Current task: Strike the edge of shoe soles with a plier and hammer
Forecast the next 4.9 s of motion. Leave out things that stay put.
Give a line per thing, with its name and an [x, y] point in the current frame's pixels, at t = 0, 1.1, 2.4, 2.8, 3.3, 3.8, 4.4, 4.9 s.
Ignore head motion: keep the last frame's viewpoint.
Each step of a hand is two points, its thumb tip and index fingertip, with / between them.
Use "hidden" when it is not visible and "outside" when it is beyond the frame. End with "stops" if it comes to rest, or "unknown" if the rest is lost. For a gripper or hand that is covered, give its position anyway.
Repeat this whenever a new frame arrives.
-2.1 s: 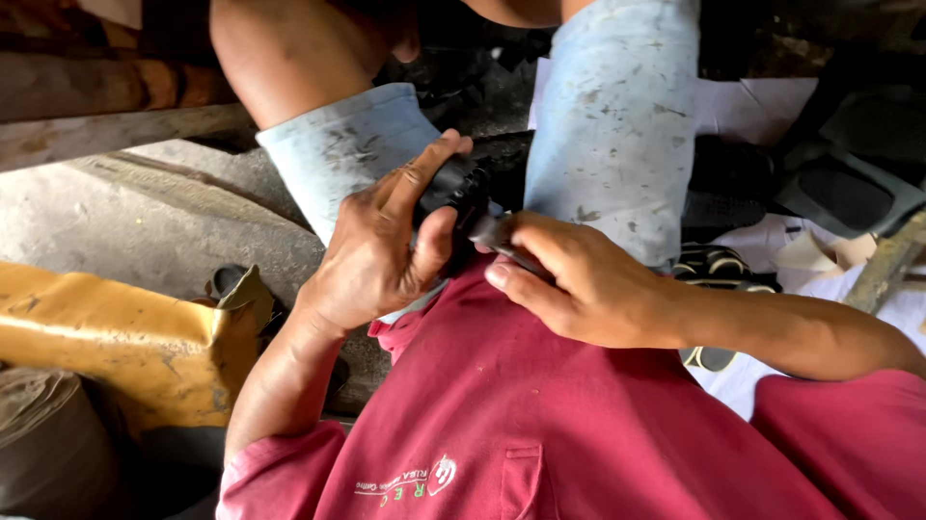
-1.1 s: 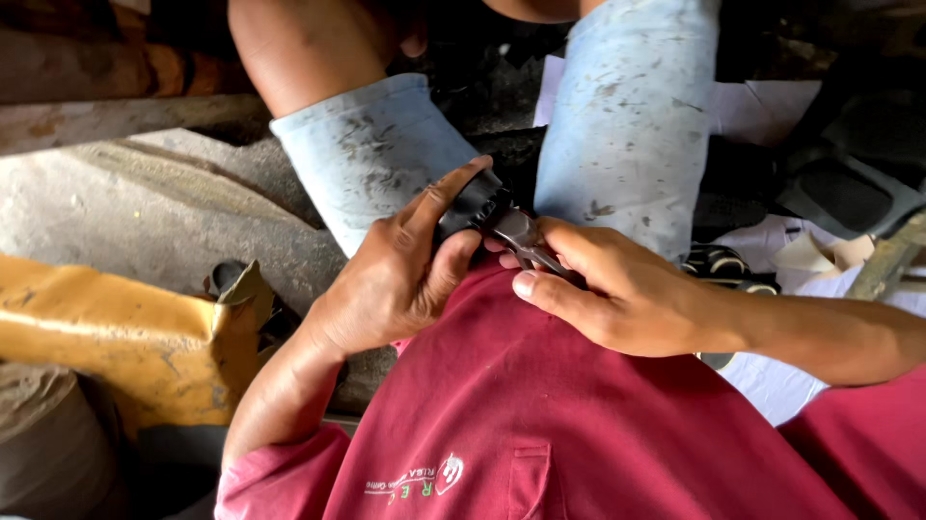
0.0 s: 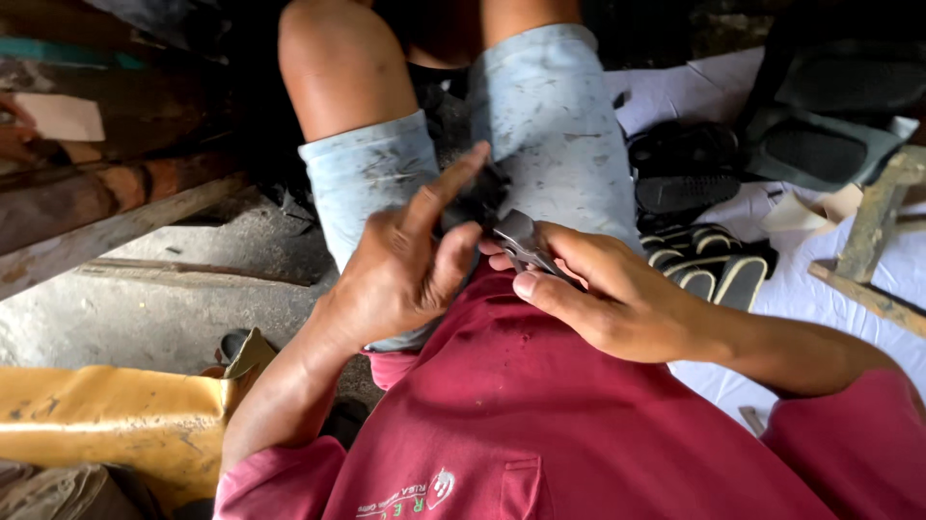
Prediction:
black shoe sole: [477, 195] [469, 181] [489, 174] [451, 176] [453, 180] [446, 172] [551, 179] [553, 182]
metal pincer pliers: [530, 248] [472, 281] [517, 245] [460, 253] [466, 255] [446, 251] [547, 278] [560, 273]
left hand: [475, 232]/[476, 151] [416, 257]/[456, 168] [464, 244]/[462, 179] [402, 247]/[424, 196] [418, 251]/[420, 196] [399, 239]/[419, 206] [508, 284]/[515, 221] [523, 270]/[523, 277]
right hand: [524, 284]/[489, 247] [473, 314]/[477, 287] [506, 280]/[489, 262] [460, 278]/[479, 269] [461, 282]/[465, 290] [436, 272]/[456, 259] [538, 303]/[563, 305] [553, 294]/[578, 302]

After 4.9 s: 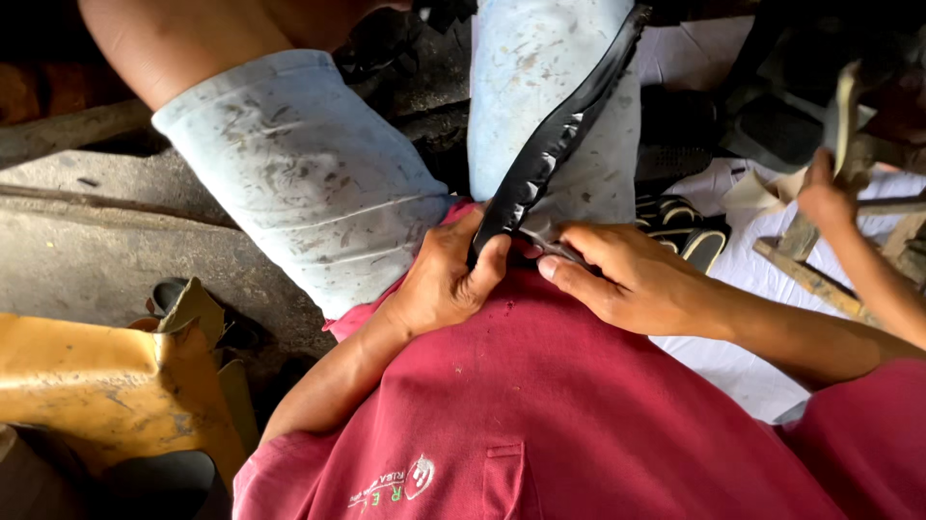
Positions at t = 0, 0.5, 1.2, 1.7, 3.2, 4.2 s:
black shoe sole: [557, 137] [534, 129] [532, 116] [540, 112] [539, 107] [524, 115]
metal pincer pliers: [553, 241] [526, 247] [532, 221] [536, 213] [556, 192] [548, 155]
left hand: [515, 236]/[511, 243] [495, 234]/[522, 223] [490, 209]/[499, 221] [504, 204]/[517, 194] [521, 199]/[507, 204] [502, 193]/[522, 172]
right hand: [544, 264]/[568, 273] [530, 260]/[556, 251] [517, 240]/[544, 224] [537, 236]/[561, 219] [560, 211]/[580, 187] [551, 180]/[574, 159]

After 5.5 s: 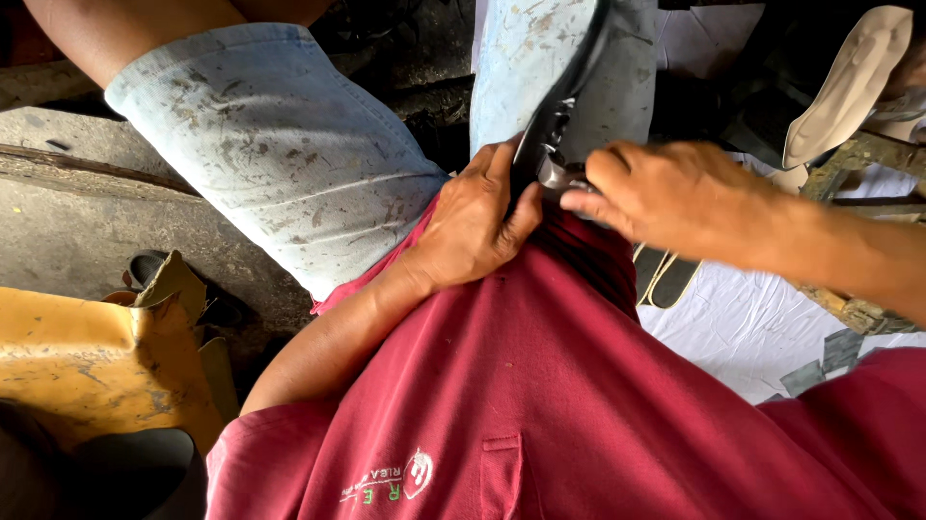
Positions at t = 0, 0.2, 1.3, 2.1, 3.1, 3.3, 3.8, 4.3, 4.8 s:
black shoe sole: [554, 108] [540, 86] [548, 87] [560, 101] [563, 96] [551, 106] [559, 82] stops
metal pincer pliers: [564, 176] [548, 159] [561, 147] [584, 150] [583, 144] [574, 141] [607, 135] [585, 107] [627, 122]
left hand: [536, 192]/[530, 143] [521, 180]/[507, 140] [520, 160]/[525, 160] [551, 158]/[552, 102] [551, 151]/[553, 91] [540, 139]/[555, 132] [553, 110]/[541, 127] [559, 92]/[572, 92] [580, 93]/[559, 78]
right hand: [574, 212]/[610, 185] [557, 174]/[583, 141] [560, 159]/[610, 139] [580, 186]/[617, 177] [586, 179]/[626, 162] [576, 161]/[616, 144] [604, 162]/[648, 177] [577, 129]/[624, 121] [609, 134]/[594, 201]

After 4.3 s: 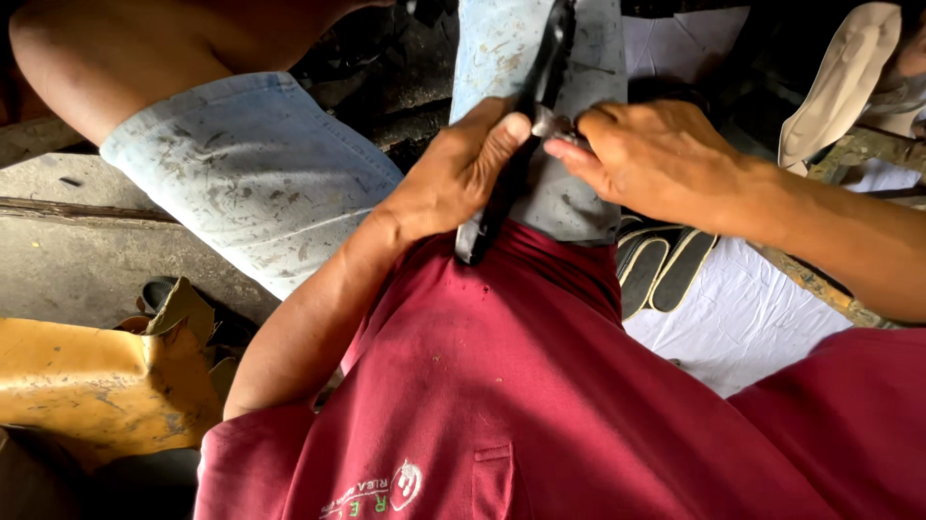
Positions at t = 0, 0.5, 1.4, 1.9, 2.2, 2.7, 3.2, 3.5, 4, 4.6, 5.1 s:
black shoe sole: [527, 116] [531, 114] [520, 130] [562, 116] [570, 131] [642, 90] [546, 99] [559, 95] [546, 78] [473, 180] [378, 239]
metal pincer pliers: [558, 130] [596, 145] [586, 53] [622, 78] [651, 98] [694, 153] [561, 137] [608, 128] [580, 113] [499, 222] [442, 263]
left hand: [522, 126]/[541, 120] [542, 126]/[528, 108] [510, 207]/[480, 214] [541, 167]/[551, 124] [575, 110]/[594, 89] [624, 136]/[634, 81] [535, 112]/[563, 75] [556, 129]/[570, 76] [542, 82]/[555, 54] [443, 230]/[469, 145] [371, 287]/[386, 204]
right hand: [551, 152]/[598, 141] [578, 159]/[570, 222] [505, 104]/[561, 115] [540, 120]/[594, 138] [624, 124]/[603, 155] [663, 187]/[692, 191] [567, 168]/[589, 166] [600, 156]/[629, 177] [581, 139]/[603, 151] [514, 248]/[543, 227] [453, 297]/[492, 317]

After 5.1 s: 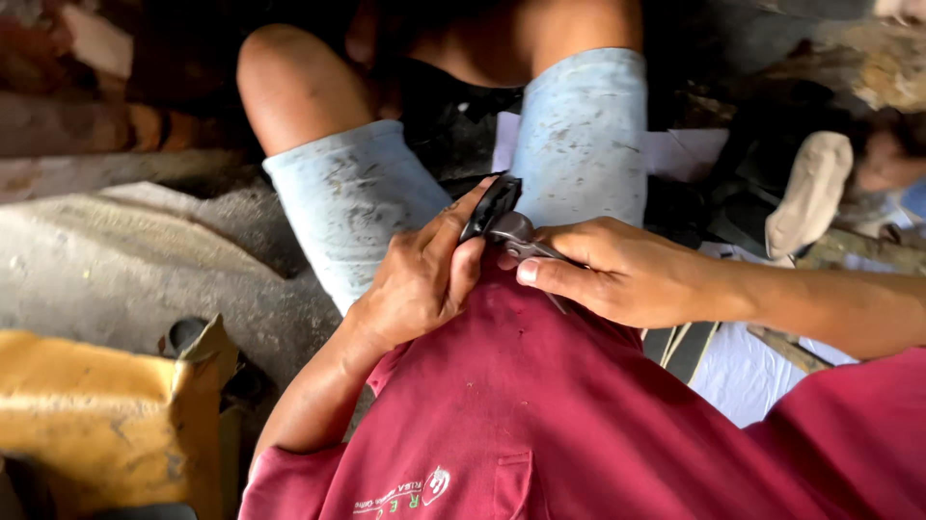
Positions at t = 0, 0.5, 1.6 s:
black shoe sole: [491, 209] [502, 206] [425, 241]
metal pincer pliers: [527, 244] [520, 242] [440, 281]
left hand: [482, 244]/[498, 186] [472, 243]/[487, 177] [379, 255]/[415, 236]
right hand: [536, 270]/[563, 295] [526, 267]/[540, 267] [436, 302]/[466, 314]

